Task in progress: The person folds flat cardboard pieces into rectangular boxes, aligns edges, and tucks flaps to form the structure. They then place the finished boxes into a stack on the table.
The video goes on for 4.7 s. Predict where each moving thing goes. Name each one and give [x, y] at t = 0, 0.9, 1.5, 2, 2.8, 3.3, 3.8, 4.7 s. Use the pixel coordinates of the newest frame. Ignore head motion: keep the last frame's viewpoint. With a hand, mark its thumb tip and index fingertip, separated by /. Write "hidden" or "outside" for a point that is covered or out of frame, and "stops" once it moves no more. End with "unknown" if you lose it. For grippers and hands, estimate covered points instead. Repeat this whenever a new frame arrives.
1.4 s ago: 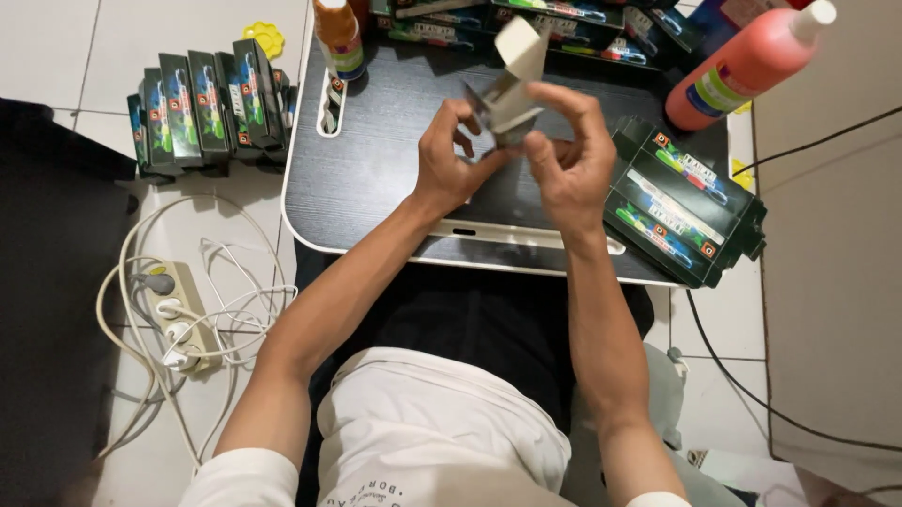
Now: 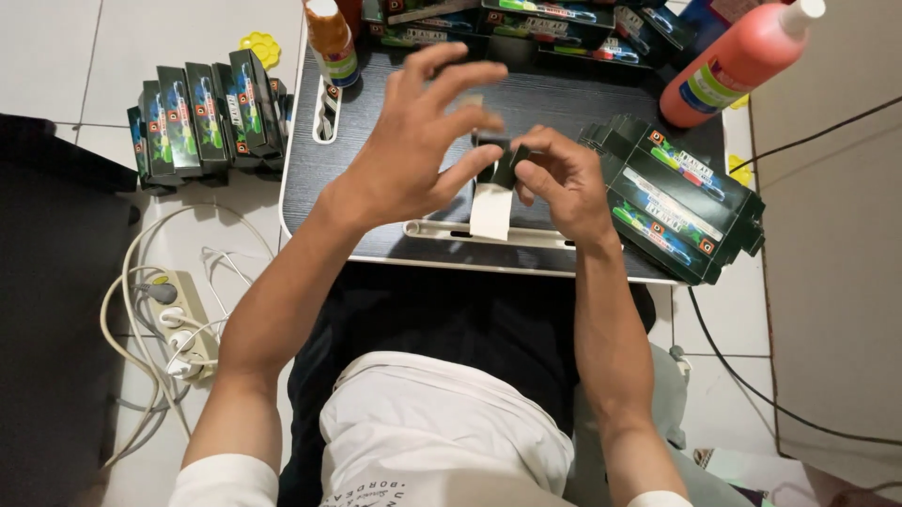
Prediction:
small dark green cardboard box: [496, 169] [481, 191] [484, 193] [488, 185] [518, 135] [509, 145] stops
left hand: [496, 151]/[491, 134] [490, 167]/[480, 170] [498, 170]/[492, 177] [511, 186]/[499, 84] [508, 164]/[505, 139] [496, 173]/[490, 152] [495, 176]/[481, 163] [493, 174]/[480, 164]
right hand: [517, 168]/[510, 153] [496, 192]/[497, 196] [501, 179]/[489, 190] [507, 171]/[503, 188] [528, 145]/[521, 139] [532, 111]/[536, 112] [533, 129]/[544, 118] [496, 155]/[507, 139]

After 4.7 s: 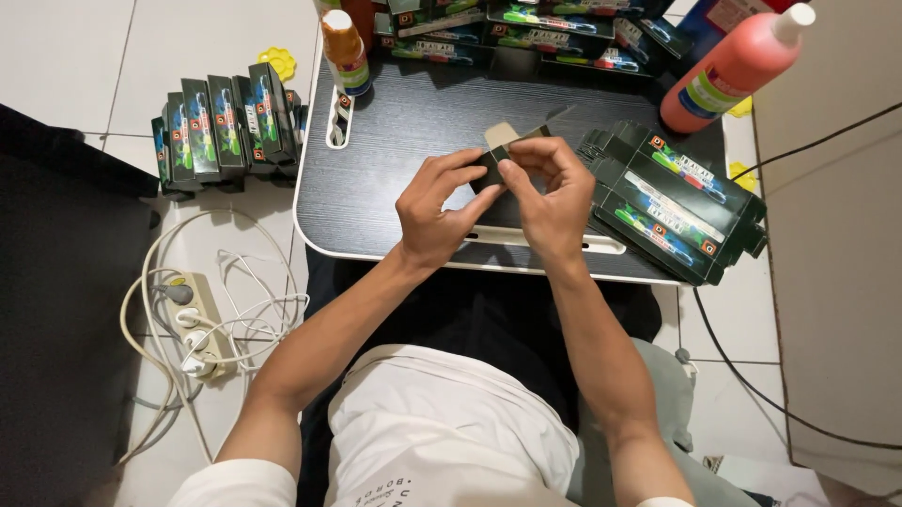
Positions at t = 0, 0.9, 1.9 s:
right hand: [500, 160]/[510, 145] [495, 170]/[510, 153] [478, 178]/[483, 186]

